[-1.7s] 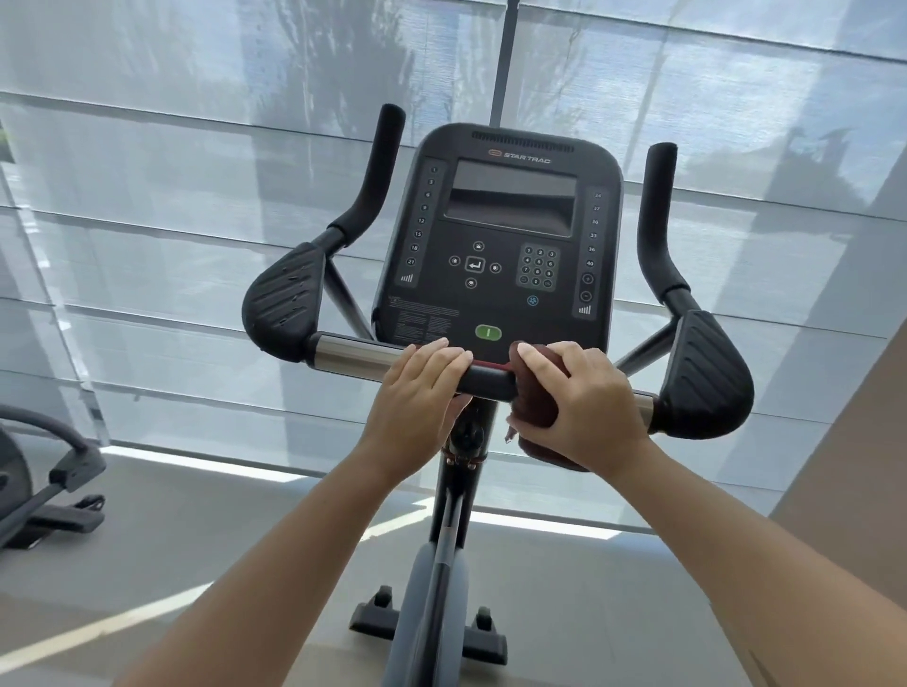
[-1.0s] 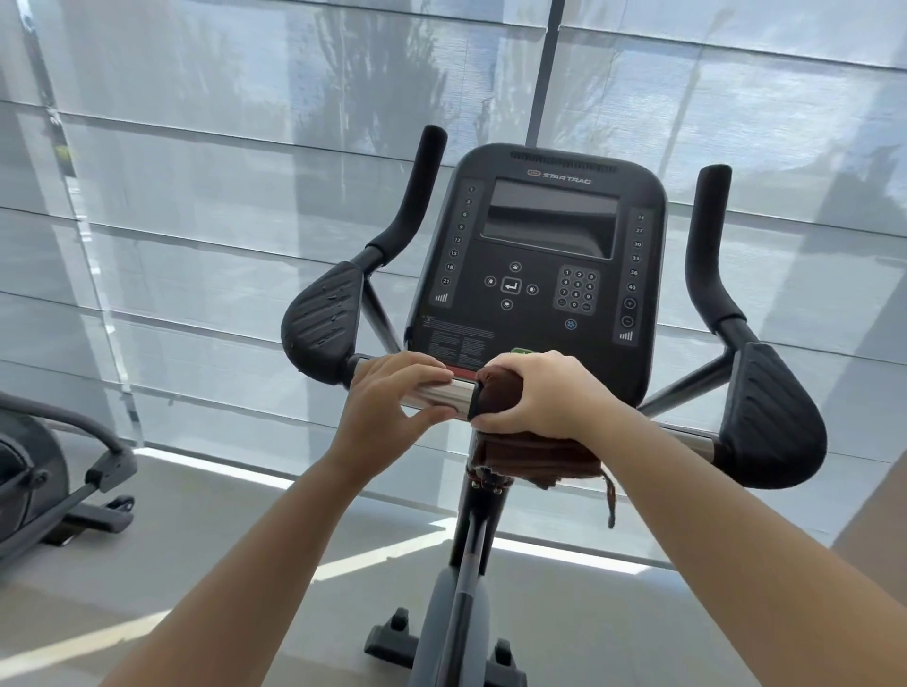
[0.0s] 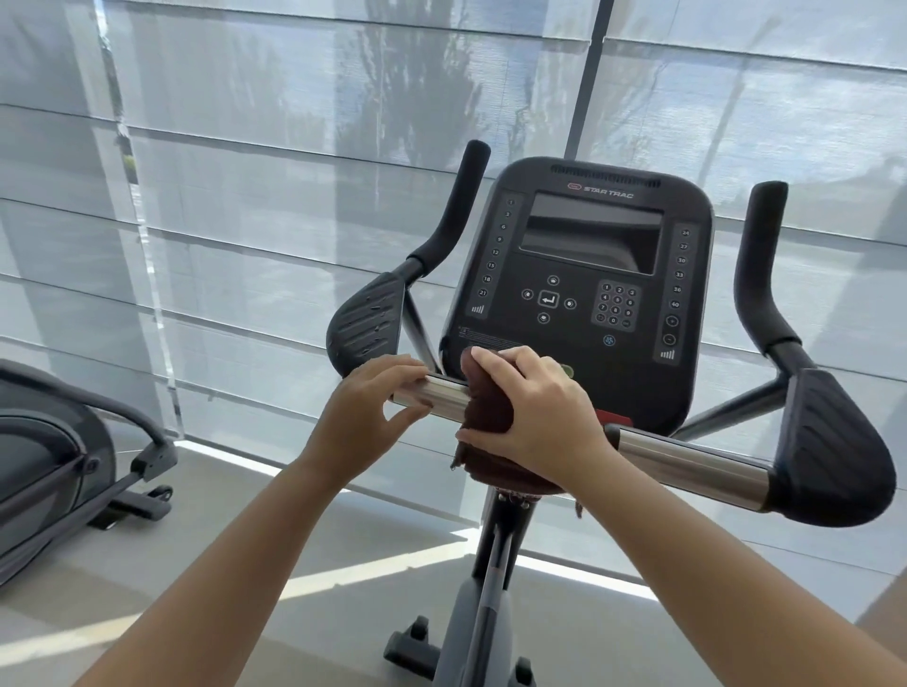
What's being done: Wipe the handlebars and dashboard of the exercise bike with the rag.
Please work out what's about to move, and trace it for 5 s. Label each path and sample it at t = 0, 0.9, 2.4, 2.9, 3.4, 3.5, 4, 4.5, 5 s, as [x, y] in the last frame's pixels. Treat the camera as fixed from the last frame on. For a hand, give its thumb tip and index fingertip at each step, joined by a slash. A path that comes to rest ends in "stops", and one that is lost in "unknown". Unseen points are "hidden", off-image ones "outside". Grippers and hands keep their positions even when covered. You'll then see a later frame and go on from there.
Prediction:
brown rag: [496, 422] [445, 411] [724, 489] [700, 480] [690, 481] [686, 483] [714, 522] outside hidden
left hand: [428, 409]/[425, 371] [398, 401]/[398, 355] [575, 468]/[574, 416] [612, 471]/[610, 427] [612, 469]/[611, 426] [613, 472]/[614, 426] [580, 583]/[575, 526] outside unknown
right hand: [460, 427]/[478, 348] [390, 388]/[407, 354] [692, 509]/[690, 421] [655, 452]/[685, 411] [660, 453]/[682, 421] [662, 465]/[682, 423] [694, 514]/[704, 443] outside unknown

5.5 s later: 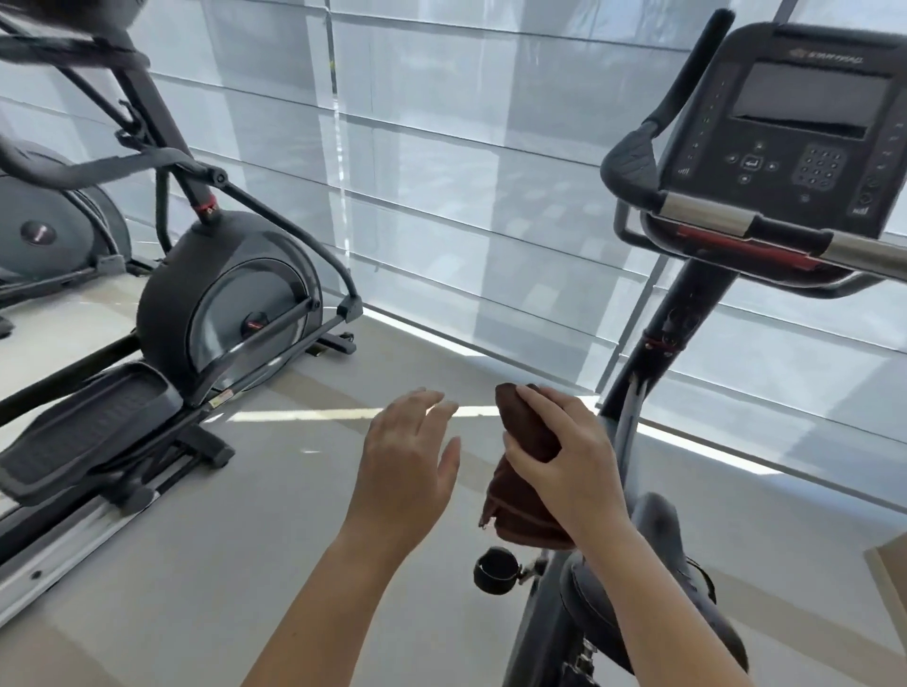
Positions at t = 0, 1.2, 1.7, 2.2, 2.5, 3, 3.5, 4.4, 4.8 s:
brown rag: [527, 465] [469, 236] [543, 200] [627, 169] [626, 163] [636, 162] [635, 161] [621, 151] [614, 138]
left hand: [452, 436]/[448, 407] [462, 210]/[477, 208] [515, 187]/[534, 181] [602, 165]/[619, 151] [608, 161]/[626, 147] [606, 161]/[626, 144] [607, 161]/[626, 145] [600, 155]/[619, 145] [623, 145]/[653, 129]
right hand: [502, 437]/[517, 386] [470, 220]/[496, 201] [542, 180]/[571, 169] [614, 155]/[632, 128] [621, 152]/[631, 123] [634, 152]/[639, 126] [633, 154]/[638, 132] [620, 149]/[630, 129] [613, 138]/[623, 122]

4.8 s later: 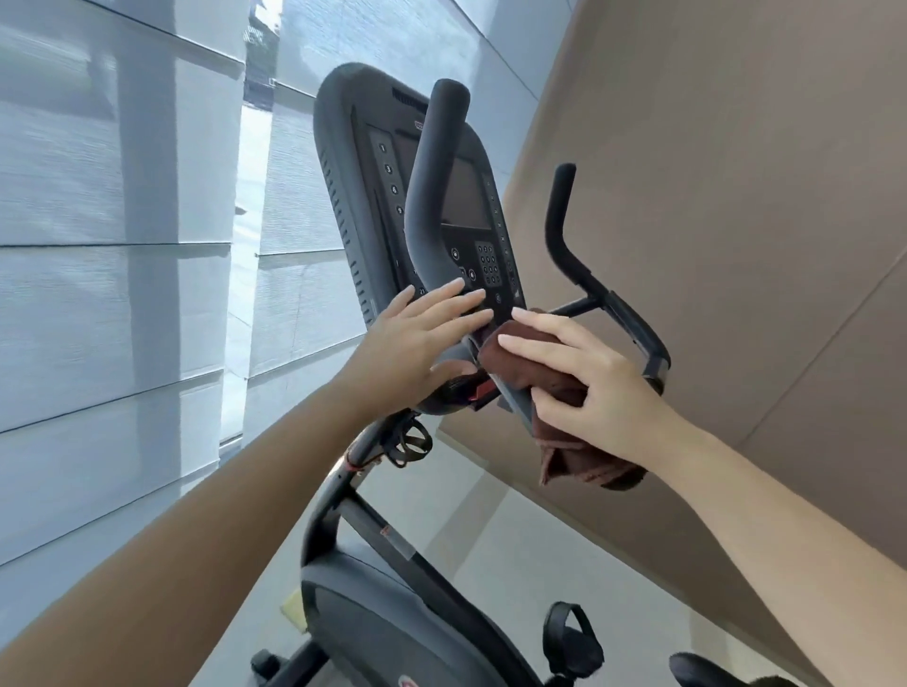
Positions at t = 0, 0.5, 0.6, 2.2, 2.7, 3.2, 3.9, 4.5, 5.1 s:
brown rag: [560, 397] [531, 404] [532, 411] [622, 476] [621, 468] [597, 466] [607, 463] [604, 452] [591, 425]
left hand: [476, 363]/[487, 313] [479, 350]/[489, 311] [478, 349]/[489, 310] [552, 403]/[539, 350] [549, 404]/[542, 351] [550, 405]/[542, 353] [547, 406]/[542, 352] [548, 405]/[540, 350] [481, 350]/[487, 301]
right hand: [530, 385]/[497, 335] [500, 409]/[487, 371] [494, 420]/[490, 378] [634, 427]/[637, 396] [628, 449]/[649, 433] [594, 440]/[616, 429] [592, 416]/[595, 385] [591, 405]/[586, 378] [553, 367]/[547, 330]

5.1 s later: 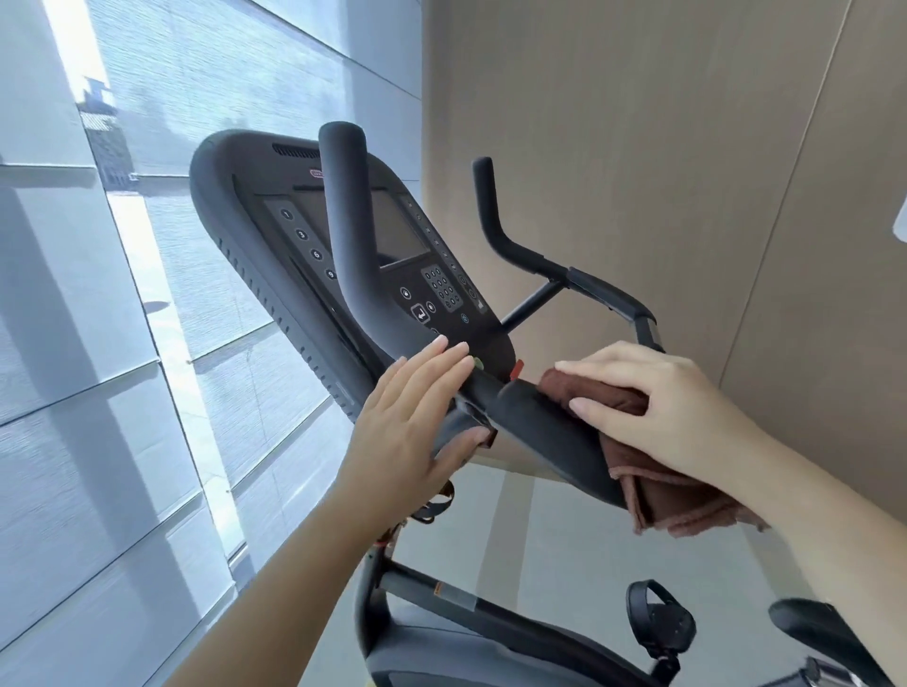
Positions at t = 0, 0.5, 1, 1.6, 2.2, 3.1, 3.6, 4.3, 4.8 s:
brown rag: [638, 453] [523, 392] [394, 247] [414, 227] [452, 307] [361, 234] [363, 241] [426, 319] [319, 211]
left hand: [485, 412]/[469, 353] [401, 347]/[370, 284] [402, 336]/[341, 219] [390, 325]/[339, 213] [342, 288]/[342, 235] [339, 276]/[347, 234] [341, 279]/[349, 235] [334, 280]/[346, 229] [298, 286]/[315, 260]
right hand: [569, 401]/[547, 361] [457, 374]/[417, 335] [357, 202]/[355, 149] [382, 176]/[376, 124] [400, 280]/[373, 242] [333, 214]/[336, 151] [345, 254]/[332, 159] [426, 326]/[381, 273] [302, 194]/[307, 135]

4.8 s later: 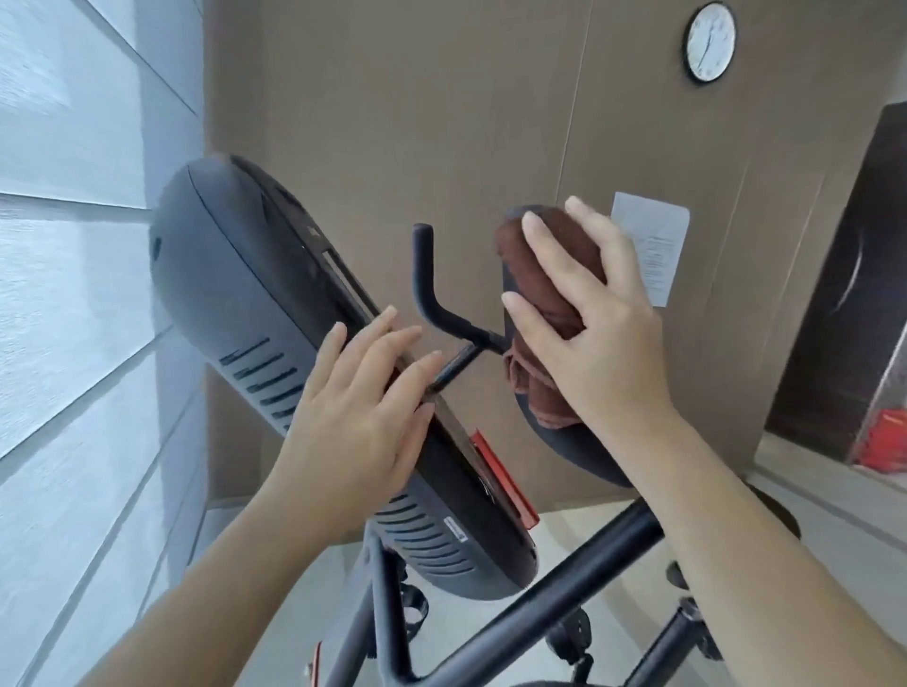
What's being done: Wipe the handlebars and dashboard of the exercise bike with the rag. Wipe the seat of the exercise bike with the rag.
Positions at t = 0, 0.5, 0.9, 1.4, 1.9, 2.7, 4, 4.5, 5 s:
brown rag: [546, 312] [525, 304] [546, 399] [533, 319] [573, 417] [737, 503] [858, 564] outside [887, 573]
left hand: [421, 400]/[431, 360] [403, 404]/[399, 387] [400, 402]/[397, 382] [397, 394]/[398, 379] [401, 398]/[400, 380] [683, 475]/[669, 426] [776, 487]/[749, 489] [881, 525]/[877, 511] [773, 513]/[760, 504]
right hand: [511, 288]/[525, 217] [487, 275]/[493, 219] [524, 403]/[513, 354] [496, 345]/[489, 292] [550, 430]/[547, 382] [678, 472]/[649, 426] [828, 524]/[794, 482] outside [869, 552]/[847, 531]

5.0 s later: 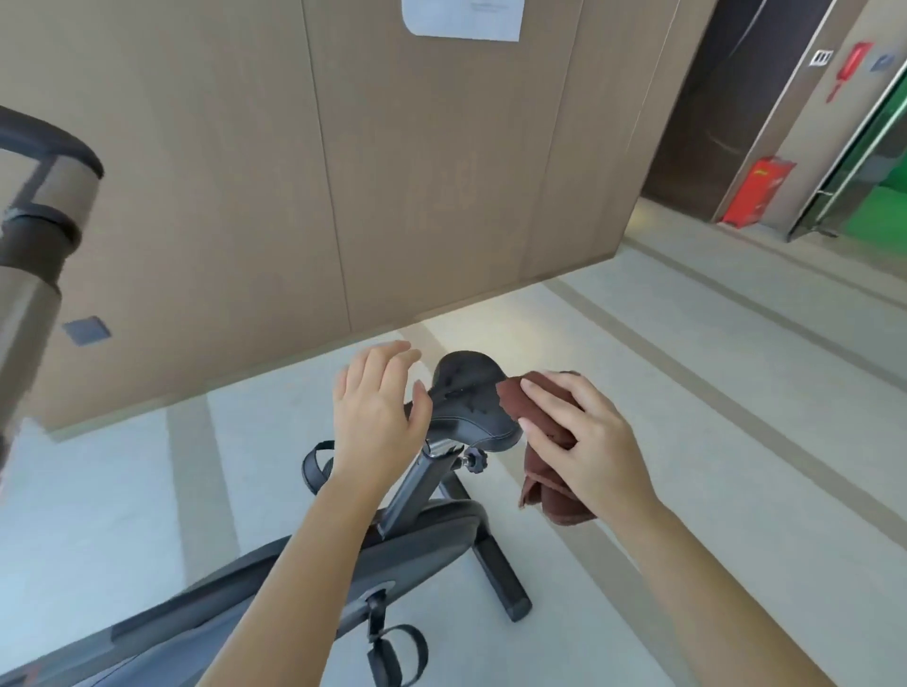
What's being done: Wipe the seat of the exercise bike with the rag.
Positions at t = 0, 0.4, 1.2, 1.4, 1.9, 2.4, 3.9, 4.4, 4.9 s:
brown rag: [546, 443] [510, 410] [460, 393] [479, 397] [479, 396] [464, 380] [422, 387] [454, 351] [485, 359]
left hand: [412, 377]/[413, 359] [417, 399]/[409, 395] [425, 421]/[417, 421] [423, 419]/[418, 419] [420, 416]/[415, 419] [428, 418]/[413, 415] [477, 403]/[431, 412] [482, 389]/[414, 401] [474, 380]/[427, 385]
right hand: [528, 418]/[521, 382] [495, 394]/[486, 378] [436, 398]/[423, 384] [461, 409]/[445, 392] [456, 398]/[444, 389] [441, 394]/[415, 391] [403, 403]/[382, 411] [434, 373]/[428, 375] [457, 352]/[443, 346]

